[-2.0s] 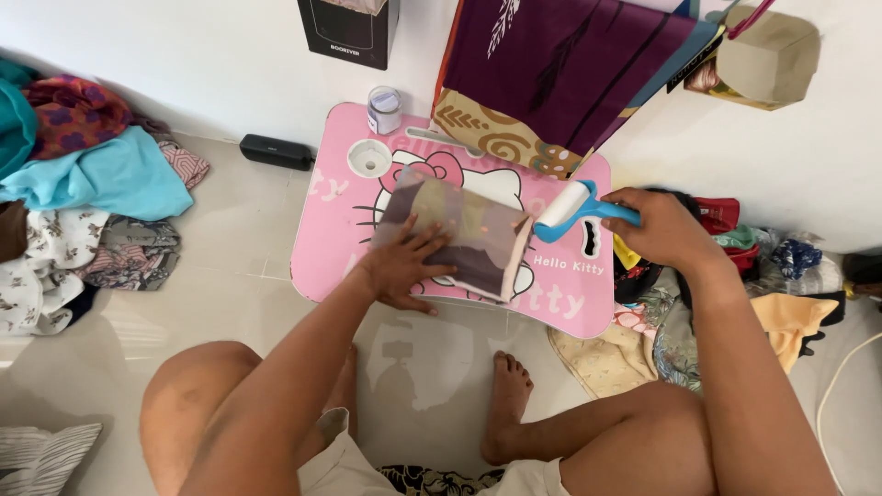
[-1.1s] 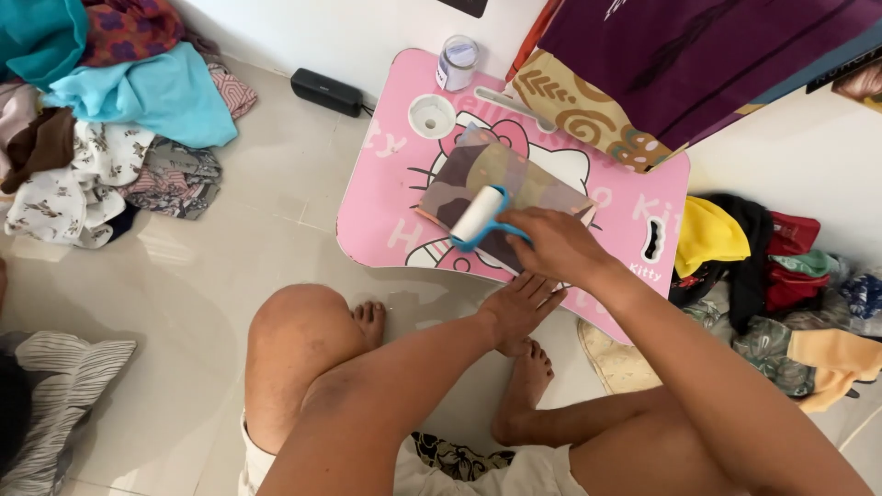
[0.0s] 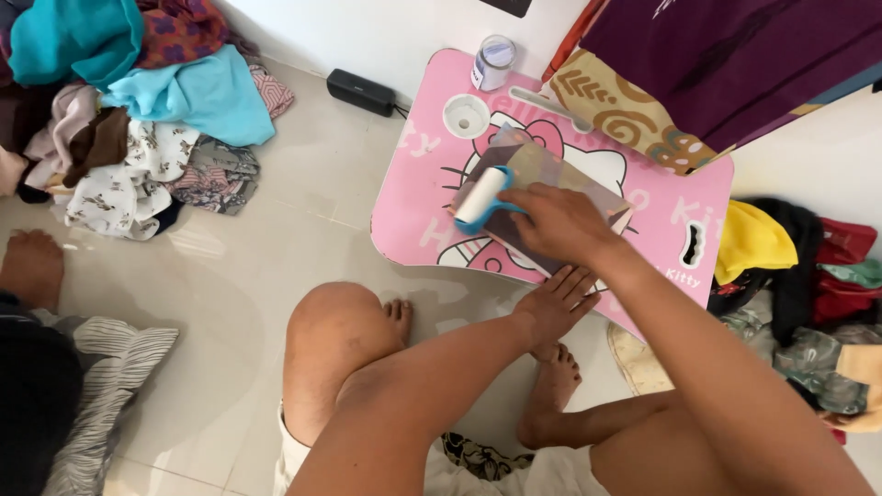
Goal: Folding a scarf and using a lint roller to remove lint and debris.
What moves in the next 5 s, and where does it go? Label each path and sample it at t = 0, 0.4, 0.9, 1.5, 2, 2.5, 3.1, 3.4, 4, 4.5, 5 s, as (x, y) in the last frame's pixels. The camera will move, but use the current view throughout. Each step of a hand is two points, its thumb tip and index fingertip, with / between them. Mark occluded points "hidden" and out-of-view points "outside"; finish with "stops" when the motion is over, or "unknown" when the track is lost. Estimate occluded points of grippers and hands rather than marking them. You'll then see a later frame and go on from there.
folded patterned scarf: (543, 186) (545, 199) (529, 207) (539, 209) (532, 207) (530, 214) (531, 202) (528, 218) (532, 223) (540, 214) (549, 226)
blue lint roller: (493, 203) (530, 228) (572, 208) (535, 148) (594, 237) (525, 164) (502, 198) (516, 199) (533, 171) (610, 228) (574, 212)
left hand: (552, 338)/(596, 295) (552, 336)/(595, 302) (590, 345)/(608, 282) (578, 349)/(608, 274) (556, 345)/(601, 282) (554, 351)/(601, 283) (560, 335)/(607, 288) (569, 322)/(604, 288) (557, 345)/(601, 291) (548, 368)/(590, 325) (539, 377)/(577, 346)
right hand: (521, 218)/(507, 203) (553, 248)/(538, 228) (596, 230)/(581, 207) (560, 171)/(544, 147) (621, 253)/(601, 232) (550, 186)/(535, 167) (523, 214)/(512, 197) (548, 216)/(531, 194) (559, 188)/(544, 168) (640, 255)/(621, 224) (600, 233)/(582, 208)

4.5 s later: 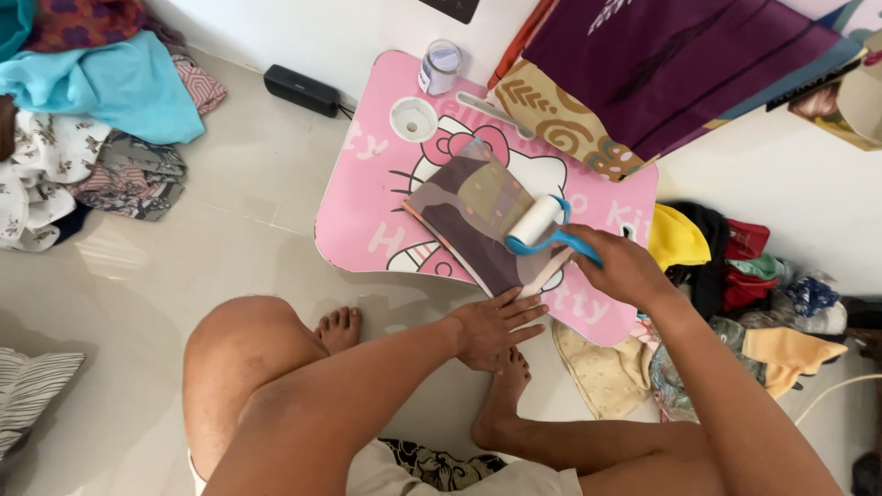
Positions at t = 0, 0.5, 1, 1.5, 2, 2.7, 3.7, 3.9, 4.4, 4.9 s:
folded patterned scarf: (485, 220) (494, 232) (494, 232) (494, 232) (494, 232) (500, 219) (493, 226) (530, 247) (518, 222) (508, 224)
blue lint roller: (551, 233) (518, 219) (591, 290) outside (834, 124) (881, 143) stops
left hand: (501, 371)/(539, 326) (493, 380)/(527, 347) (486, 380)/(500, 353) unknown
right hand: (580, 257)/(562, 228) (543, 238)/(525, 214) (615, 307)/(595, 286) (856, 183)/outside (782, 164)/(820, 134) (506, 306)/(523, 233) (576, 279)/(551, 230) (614, 251)/(618, 194) (615, 205)/(646, 190) (527, 275)/(546, 231)

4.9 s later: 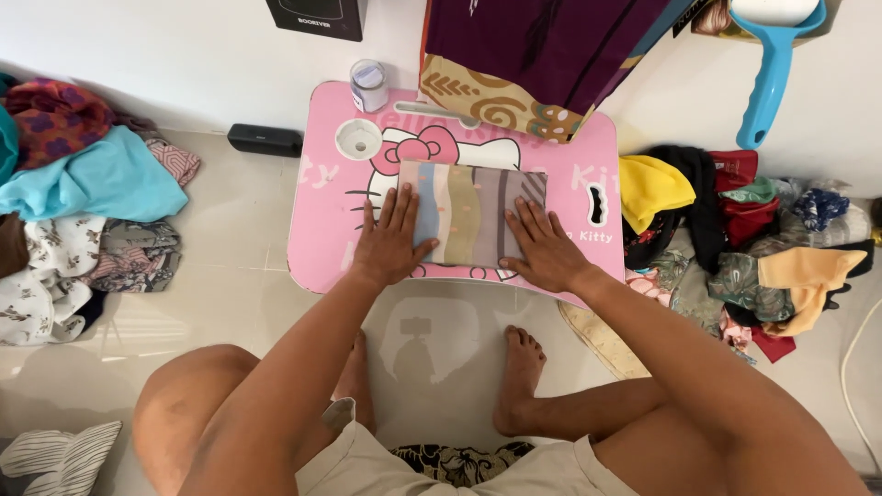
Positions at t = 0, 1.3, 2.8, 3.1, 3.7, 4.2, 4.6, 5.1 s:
folded patterned scarf: (466, 216) (453, 214) (427, 212) (437, 206) (436, 209) (441, 198) (442, 194) (448, 201)
blue lint roller: (774, 50) (759, 35) (420, 220) (456, 205) (433, 186) (472, 237) (381, 221) (440, 232)
left hand: (438, 240)/(414, 198) (504, 312)/(514, 264) (520, 316)/(530, 266) (515, 311)/(521, 258) (502, 316)/(518, 262) (502, 321)/(525, 276) stops
right hand: (501, 261)/(511, 213) (735, 100)/(769, 67) (480, 225)/(450, 206) (514, 210)/(483, 194) (488, 192)/(461, 175) (529, 244)/(497, 230) (438, 228)/(409, 216) (494, 241)/(467, 226)

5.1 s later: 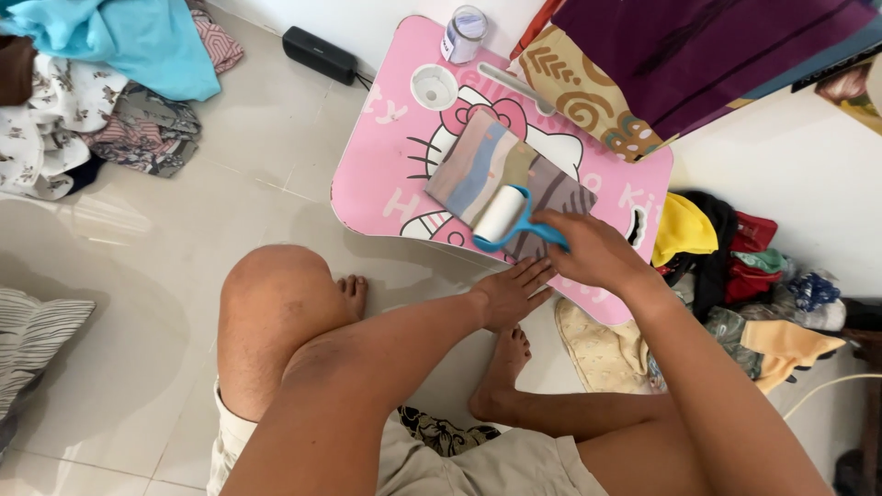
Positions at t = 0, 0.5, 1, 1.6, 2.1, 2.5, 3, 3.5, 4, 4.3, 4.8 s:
blue lint roller: (518, 222) (554, 198) (598, 246) (524, 159) (607, 200) (549, 162) (607, 196) (586, 180) (552, 199) (602, 231) (575, 172)
left hand: (516, 324)/(551, 289) (506, 278)/(507, 270) (463, 230)/(459, 194) (487, 198)/(477, 160) (504, 187)/(484, 149) (496, 175)/(489, 135) (497, 177)/(490, 137) (497, 176)/(489, 136) (495, 178)/(488, 138) (488, 180)/(479, 141) (574, 264)/(576, 214)
right hand: (559, 246)/(532, 222) (593, 226)/(571, 196) (638, 275)/(614, 248) (562, 177)/(538, 154) (651, 220)/(626, 198) (589, 183)/(564, 159) (648, 215)/(627, 195) (629, 197)/(605, 178) (596, 219)/(571, 195) (647, 255)/(623, 232) (615, 200)/(597, 170)

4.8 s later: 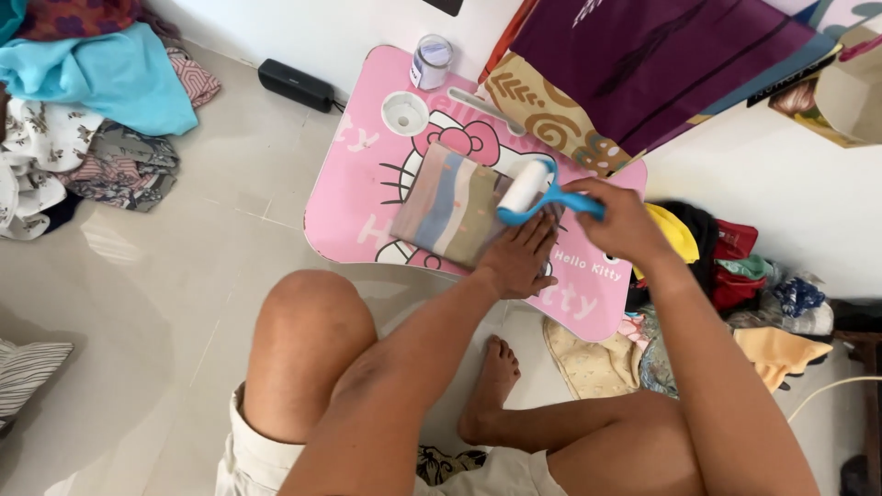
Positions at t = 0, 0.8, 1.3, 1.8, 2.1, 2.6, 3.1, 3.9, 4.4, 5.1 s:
blue lint roller: (544, 194) (487, 172) (456, 166) (545, 151) (525, 186) (569, 206) (523, 187) (542, 191) (595, 161) (461, 157)
left hand: (553, 282)/(552, 233) (552, 287)/(547, 236) (557, 288)/(551, 242) (494, 228)/(493, 195) (460, 187)/(460, 156) (464, 191)/(460, 153) (464, 192)/(460, 155) (461, 190)/(460, 155) (530, 263)/(541, 221) (555, 273)/(551, 233)
right hand: (584, 220)/(564, 192) (528, 195)/(504, 170) (491, 190)/(470, 164) (586, 179)/(573, 149) (561, 203)/(548, 180) (610, 218)/(597, 204) (562, 199)/(535, 181) (577, 208)/(555, 186) (631, 198)/(618, 157) (498, 176)/(472, 153)

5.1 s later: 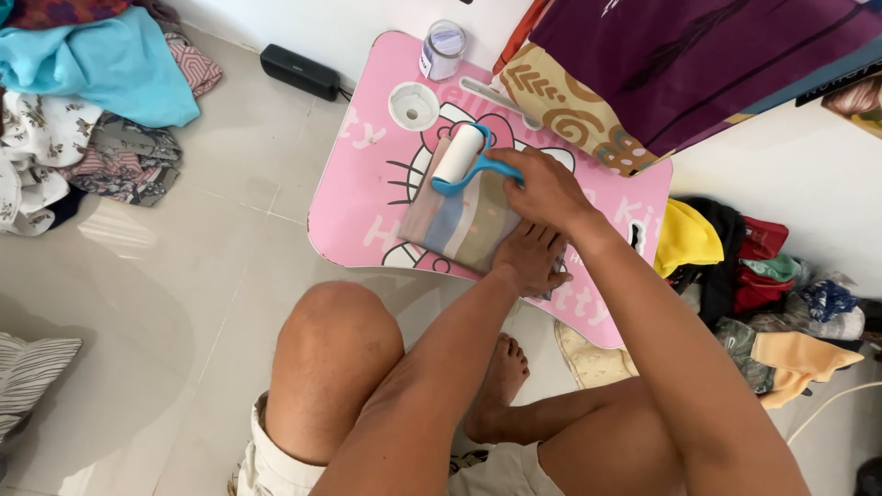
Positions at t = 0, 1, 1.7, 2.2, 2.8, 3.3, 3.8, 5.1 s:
folded patterned scarf: (480, 218) (479, 219) (480, 221) (494, 212) (496, 213) (491, 221) (489, 219) (518, 224)
blue lint roller: (474, 161) (486, 169) (488, 167) (602, 216) (561, 259) (673, 222) outside (873, 137)
left hand: (569, 277)/(565, 235) (569, 279)/(568, 235) (572, 281)/(570, 233) (538, 331)/(557, 287) (462, 287)/(461, 230) (450, 288)/(457, 238) (441, 285)/(454, 232) (444, 251)/(424, 217)
right hand: (513, 182)/(486, 157) (523, 184)/(497, 163) (529, 187)/(500, 162) (644, 234)/(617, 212) (601, 279)/(573, 259) (704, 260)/(704, 225) (858, 176)/outside (478, 312)/(502, 236)

